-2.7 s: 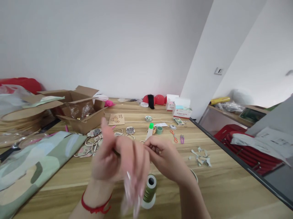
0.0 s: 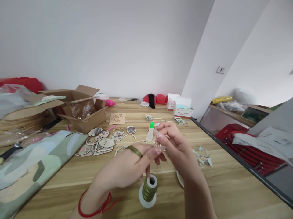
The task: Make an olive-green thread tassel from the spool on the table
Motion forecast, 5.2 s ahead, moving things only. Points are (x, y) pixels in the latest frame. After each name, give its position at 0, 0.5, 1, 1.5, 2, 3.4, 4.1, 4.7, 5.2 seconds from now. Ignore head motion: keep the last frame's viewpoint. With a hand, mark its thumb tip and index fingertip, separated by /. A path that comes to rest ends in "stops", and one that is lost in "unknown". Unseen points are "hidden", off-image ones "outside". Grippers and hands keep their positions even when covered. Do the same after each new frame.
olive-green thread bundle: (135, 150) (115, 144) (140, 183) (127, 153) (125, 145) (145, 176) (141, 173) (121, 140) (144, 167)
left hand: (158, 150)/(162, 165) (140, 133)/(148, 140) (178, 206)/outside (128, 124)/(151, 133) (128, 120)/(136, 129) (167, 213)/outside (169, 209)/outside (136, 132)/(148, 154) (173, 193)/(162, 211)
right hand: (158, 135)/(157, 143) (172, 127)/(170, 132) (154, 128)/(152, 133) (143, 143)/(140, 122) (132, 163)/(124, 135) (138, 154)/(145, 162) (143, 144)/(150, 151) (143, 156)/(146, 165) (142, 149)/(148, 159)

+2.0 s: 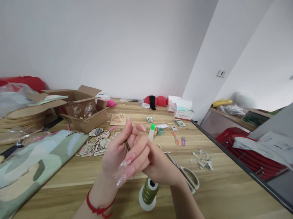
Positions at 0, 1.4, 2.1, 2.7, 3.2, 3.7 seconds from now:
olive-green thread bundle: (128, 146) (146, 178) (143, 174) (123, 141) (146, 168) (132, 160)
left hand: (131, 121)/(141, 130) (169, 216)/outside (172, 210)/outside (139, 133)/(150, 156) (175, 195)/(163, 213) (124, 129)/(156, 176)
right hand: (134, 164)/(126, 136) (140, 155)/(147, 163) (145, 145)/(151, 153) (145, 157)/(147, 167) (144, 151)/(149, 160) (139, 156)/(142, 164)

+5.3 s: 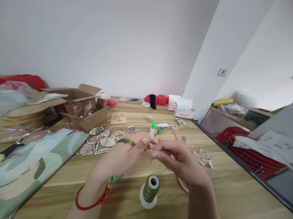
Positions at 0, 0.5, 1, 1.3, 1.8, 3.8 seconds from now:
olive-green thread bundle: (127, 142) (146, 186) (133, 148) (126, 136) (147, 175) (140, 159)
right hand: (151, 154)/(155, 163) (140, 150)/(145, 159) (142, 154)/(146, 160) (154, 147)/(157, 157) (144, 150)/(147, 158) unknown

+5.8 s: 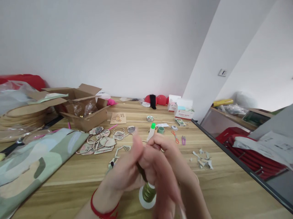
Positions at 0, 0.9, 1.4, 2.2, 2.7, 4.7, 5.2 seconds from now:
olive-green thread bundle: (141, 171) (130, 139) (134, 141) (139, 145) (132, 140) (140, 158) (137, 154)
left hand: (135, 132)/(155, 181) (143, 121)/(160, 133) (136, 117)/(147, 130) (161, 144)/(166, 142) (155, 137)/(154, 149) (143, 129)/(154, 149) (137, 126)/(149, 139)
right hand: (145, 146)/(152, 156) (162, 161)/(161, 169) (167, 158)/(166, 164) (168, 134)/(167, 138) (179, 130)/(177, 131) (137, 156)/(139, 157) unknown

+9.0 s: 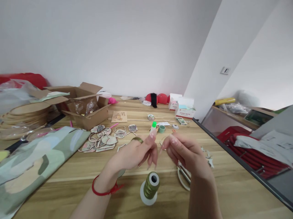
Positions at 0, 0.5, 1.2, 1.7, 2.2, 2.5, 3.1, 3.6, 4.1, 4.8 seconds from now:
olive-green thread bundle: (137, 139) (147, 178) (135, 141) (145, 160) (129, 147) (127, 136) (161, 189) (134, 139) (133, 140) (138, 141)
right hand: (169, 139)/(163, 152) (135, 147)/(144, 160) (160, 138)/(158, 152) (144, 144)/(144, 151) unknown

